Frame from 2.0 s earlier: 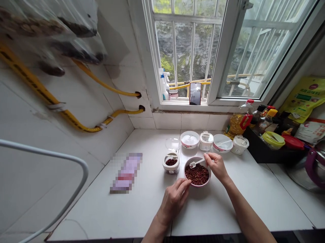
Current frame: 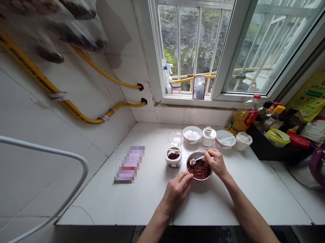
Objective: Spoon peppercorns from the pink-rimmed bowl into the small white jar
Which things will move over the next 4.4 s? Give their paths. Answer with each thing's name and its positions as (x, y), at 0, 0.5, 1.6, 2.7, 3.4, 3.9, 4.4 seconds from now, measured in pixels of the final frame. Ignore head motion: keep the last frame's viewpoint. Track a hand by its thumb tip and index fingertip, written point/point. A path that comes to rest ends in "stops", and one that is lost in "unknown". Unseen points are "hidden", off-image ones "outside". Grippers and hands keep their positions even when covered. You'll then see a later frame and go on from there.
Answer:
small white plastic spoon: (198, 159) (191, 149) (195, 160) (199, 153) (188, 148) (198, 158) (200, 156)
right hand: (203, 151)/(208, 162) (199, 142)/(201, 155) (199, 152)/(203, 162) (206, 144)/(208, 157) (194, 143)/(197, 153) (199, 152)/(206, 162) (206, 148)/(209, 160)

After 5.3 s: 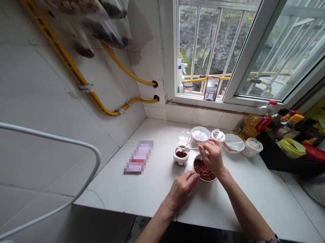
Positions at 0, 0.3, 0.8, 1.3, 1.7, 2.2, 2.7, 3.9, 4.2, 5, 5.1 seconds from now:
small white plastic spoon: (193, 148) (209, 155) (207, 160) (205, 161) (205, 161) (205, 160) (205, 159) (203, 162) (204, 161) (201, 150) (196, 149)
right hand: (199, 146)/(200, 155) (212, 151)/(215, 160) (213, 154)/(216, 164) (210, 154)/(214, 166) (211, 154)/(215, 165) (211, 153)/(214, 166) (212, 152)/(214, 165) (208, 154)/(212, 166) (210, 153)/(213, 166) (209, 146)/(209, 158) (203, 146)/(203, 156)

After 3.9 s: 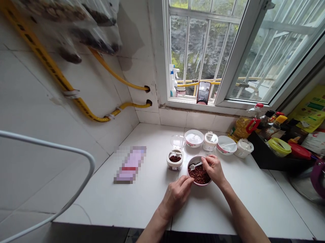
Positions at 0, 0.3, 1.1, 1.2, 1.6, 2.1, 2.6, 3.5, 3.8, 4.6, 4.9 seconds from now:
small white plastic spoon: (198, 165) (198, 164) (194, 154) (189, 152) (199, 156) (200, 163) (199, 161) (203, 158) (201, 163) (200, 163) (198, 165)
right hand: (202, 157)/(206, 169) (204, 156)/(207, 169) (203, 149)/(202, 161) (196, 150)/(196, 159) (203, 151)/(207, 161) (205, 155)/(209, 167) (206, 153)/(208, 166) (206, 153)/(210, 163) (204, 157)/(209, 167) (204, 156)/(208, 168) (203, 157)/(207, 169)

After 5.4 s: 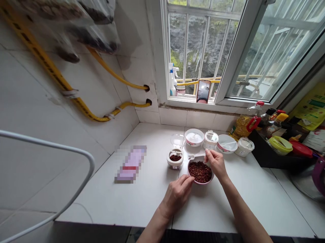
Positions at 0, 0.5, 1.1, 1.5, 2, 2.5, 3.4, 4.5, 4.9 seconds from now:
small white plastic spoon: (198, 156) (191, 154) (200, 161) (199, 162) (185, 154) (200, 161) stops
right hand: (205, 149)/(206, 162) (197, 151)/(199, 159) (205, 154)/(209, 165) (205, 153)/(208, 166) (190, 151)/(192, 161) (203, 155)/(208, 165) (206, 151)/(208, 164) (200, 155)/(203, 166) (204, 154)/(209, 165)

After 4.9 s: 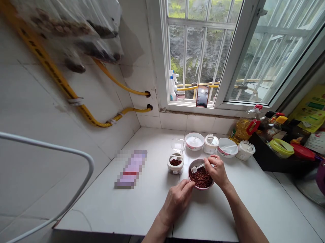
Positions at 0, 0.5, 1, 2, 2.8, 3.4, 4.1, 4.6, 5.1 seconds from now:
small white plastic spoon: (199, 167) (199, 167) (195, 158) (201, 166) (199, 166) (201, 164) (179, 162) (200, 164) (198, 167)
right hand: (204, 158)/(209, 170) (205, 157)/(208, 171) (203, 151)/(203, 164) (204, 158)/(208, 170) (205, 157)/(210, 170) (206, 155)/(209, 168) (182, 161)/(186, 169) (205, 158)/(208, 169) (202, 161)/(204, 170)

